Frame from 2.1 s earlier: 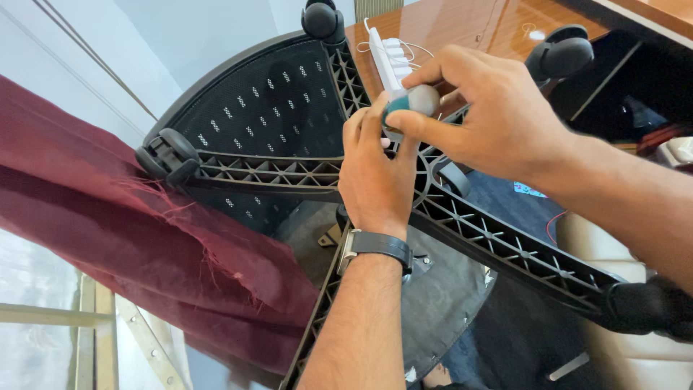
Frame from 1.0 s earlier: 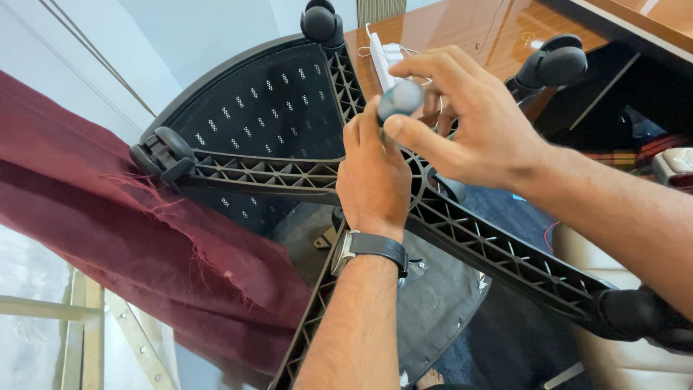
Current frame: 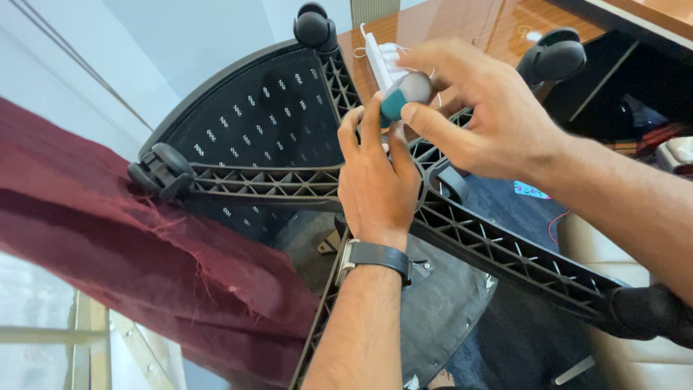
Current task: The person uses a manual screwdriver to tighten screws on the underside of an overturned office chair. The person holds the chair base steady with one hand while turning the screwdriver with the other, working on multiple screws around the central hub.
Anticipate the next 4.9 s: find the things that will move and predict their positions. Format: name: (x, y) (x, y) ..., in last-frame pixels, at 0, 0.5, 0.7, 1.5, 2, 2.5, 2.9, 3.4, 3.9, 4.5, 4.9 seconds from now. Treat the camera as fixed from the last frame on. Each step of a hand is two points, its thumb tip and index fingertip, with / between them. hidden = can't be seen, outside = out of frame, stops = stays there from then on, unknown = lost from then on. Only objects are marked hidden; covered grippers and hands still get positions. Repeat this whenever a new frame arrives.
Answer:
teal and grey screwdriver: (405, 99) (415, 105) (419, 103) (422, 100) (417, 99) (410, 103) (399, 90) (410, 92) (418, 104) (415, 98) (411, 96)
left hand: (398, 124)/(376, 92) (412, 129)/(390, 95) (428, 137)/(396, 100) (429, 146)/(384, 96) (422, 117)/(392, 109) (406, 122)/(380, 104) (410, 124)/(371, 91) (411, 127)/(380, 94) (413, 125)/(386, 107) (412, 128)/(387, 96) (401, 129)/(381, 99)
right hand: (404, 119)/(425, 68) (419, 130)/(420, 81) (413, 123)/(429, 71) (415, 113)/(428, 69) (414, 116)/(430, 60) (399, 120)/(419, 76) (417, 121)/(415, 55) (411, 108)/(417, 63) (414, 124)/(430, 73) (414, 116)/(412, 69) (417, 133)/(411, 73)

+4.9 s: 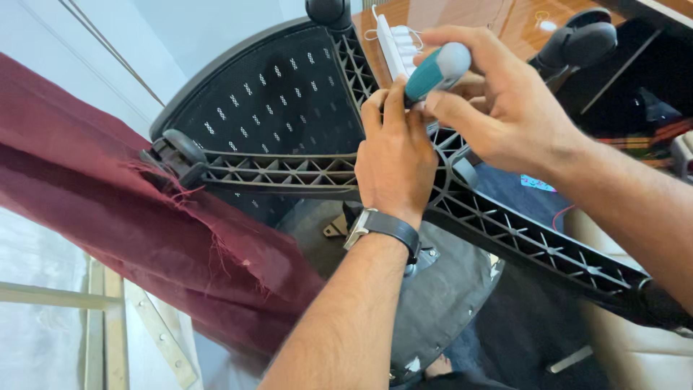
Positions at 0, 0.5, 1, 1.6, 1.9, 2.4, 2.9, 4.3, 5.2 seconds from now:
left hand: (419, 110)/(401, 79) (430, 114)/(402, 87) (427, 113)/(400, 95) (429, 108)/(397, 83) (422, 108)/(407, 85) (427, 111)/(402, 81) (427, 111)/(398, 92) (428, 112)/(402, 82) (417, 109)/(394, 90)
right hand: (437, 109)/(435, 48) (430, 91)/(440, 44) (433, 94)/(457, 45) (436, 87)/(447, 43) (446, 77)/(432, 36) (434, 85)/(440, 40) (431, 91)/(458, 44) (438, 83)/(441, 47) (430, 91)/(458, 53)

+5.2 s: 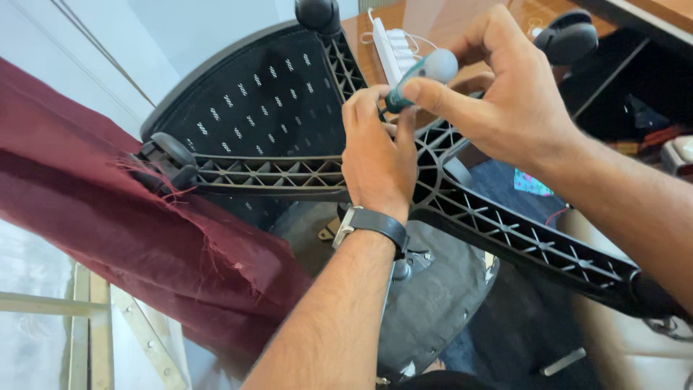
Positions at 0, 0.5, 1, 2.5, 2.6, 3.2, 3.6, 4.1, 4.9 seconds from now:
teal and grey screwdriver: (418, 80) (416, 81) (425, 75) (438, 79) (438, 80) (436, 81) (432, 79) (430, 76) (428, 84)
left hand: (410, 110)/(386, 91) (412, 106)/(392, 75) (421, 111)/(386, 81) (431, 114)/(408, 76) (431, 110)/(408, 77) (427, 109)/(404, 78) (426, 113)/(396, 81) (420, 109)/(397, 81) (424, 114)/(398, 83)
right hand: (422, 91)/(450, 53) (434, 108)/(426, 53) (426, 87)/(435, 36) (446, 105)/(448, 37) (442, 98)/(442, 32) (430, 98)/(449, 44) (436, 92)/(444, 40) (447, 93)/(445, 45) (436, 95)/(432, 44)

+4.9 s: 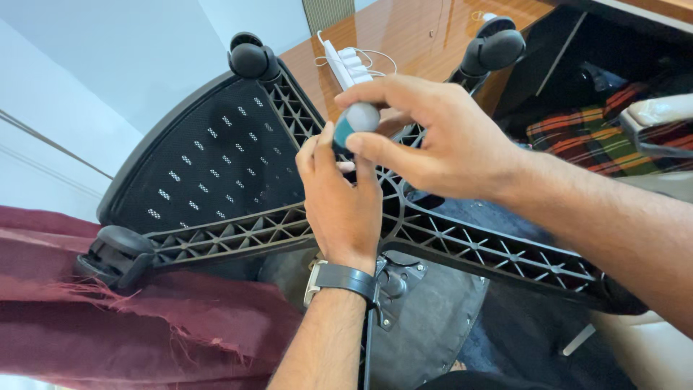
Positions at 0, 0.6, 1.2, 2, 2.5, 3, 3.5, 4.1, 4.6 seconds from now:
teal and grey screwdriver: (354, 126) (356, 125) (353, 125) (355, 128) (356, 121) (361, 116) (373, 124) (376, 134) (366, 130)
left hand: (362, 149)/(331, 123) (363, 149)/(331, 130) (357, 147)/(332, 129) (364, 141)/(320, 119) (364, 138)/(328, 119) (359, 139)/(328, 118) (376, 139)/(328, 118) (370, 139)/(346, 121) (362, 140)/(342, 115)
right hand: (357, 145)/(341, 95) (364, 145)/(345, 81) (361, 144)/(344, 95) (345, 155)/(356, 102) (345, 162)/(321, 113) (379, 143)/(353, 105) (361, 153)/(351, 126) (387, 179)/(360, 124) (371, 178)/(355, 115)

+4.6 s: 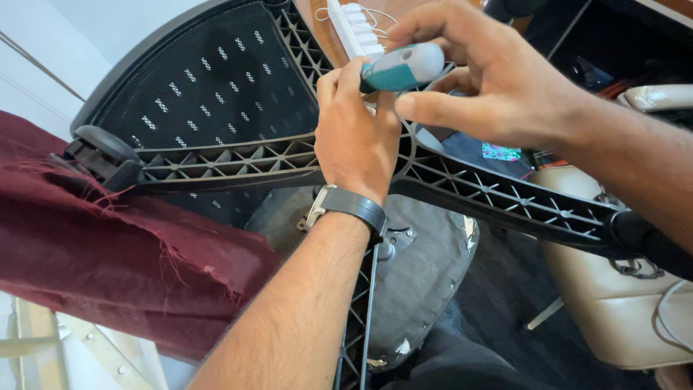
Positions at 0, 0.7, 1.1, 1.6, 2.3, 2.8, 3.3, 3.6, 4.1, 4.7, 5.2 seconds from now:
teal and grey screwdriver: (398, 69) (379, 80) (367, 84) (372, 77) (386, 84) (392, 78) (386, 81) (400, 62) (395, 59) (402, 71) (392, 53)
left hand: (387, 87)/(369, 59) (377, 98)/(352, 67) (372, 97)/(349, 66) (371, 96)/(348, 71) (384, 95)/(357, 62) (386, 92)/(368, 62) (388, 98)/(353, 48) (396, 86)/(344, 36) (391, 79)/(355, 42) (385, 96)/(379, 44) (382, 89)/(364, 50)
right hand: (408, 110)/(397, 43) (387, 105)/(365, 55) (384, 110)/(364, 54) (402, 98)/(380, 51) (376, 94)/(415, 52) (405, 99)/(386, 69) (403, 122)/(369, 61) (396, 94)/(404, 47) (409, 80)/(415, 43) (402, 97)/(409, 28) (393, 75)/(404, 20)

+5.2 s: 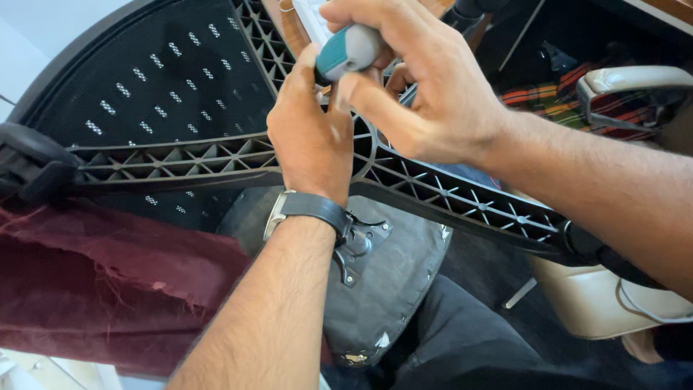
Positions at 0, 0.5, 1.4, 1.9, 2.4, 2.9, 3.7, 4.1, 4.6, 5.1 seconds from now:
left hand: (341, 89)/(320, 48) (348, 89)/(310, 36) (336, 95)/(316, 63) (341, 87)/(309, 54) (357, 81)/(328, 49) (358, 77)/(320, 34) (346, 87)/(318, 56) (359, 76)/(309, 41) (346, 79)/(313, 60) (345, 83)/(322, 55)
right hand: (344, 78)/(351, 20) (343, 78)/(353, 31) (352, 92)/(356, 41) (350, 95)/(377, 33) (352, 93)/(341, 35) (354, 77)/(349, 43) (348, 85)/(342, 36) (361, 80)/(366, 41) (349, 60)/(349, 21) (343, 75)/(335, 37)

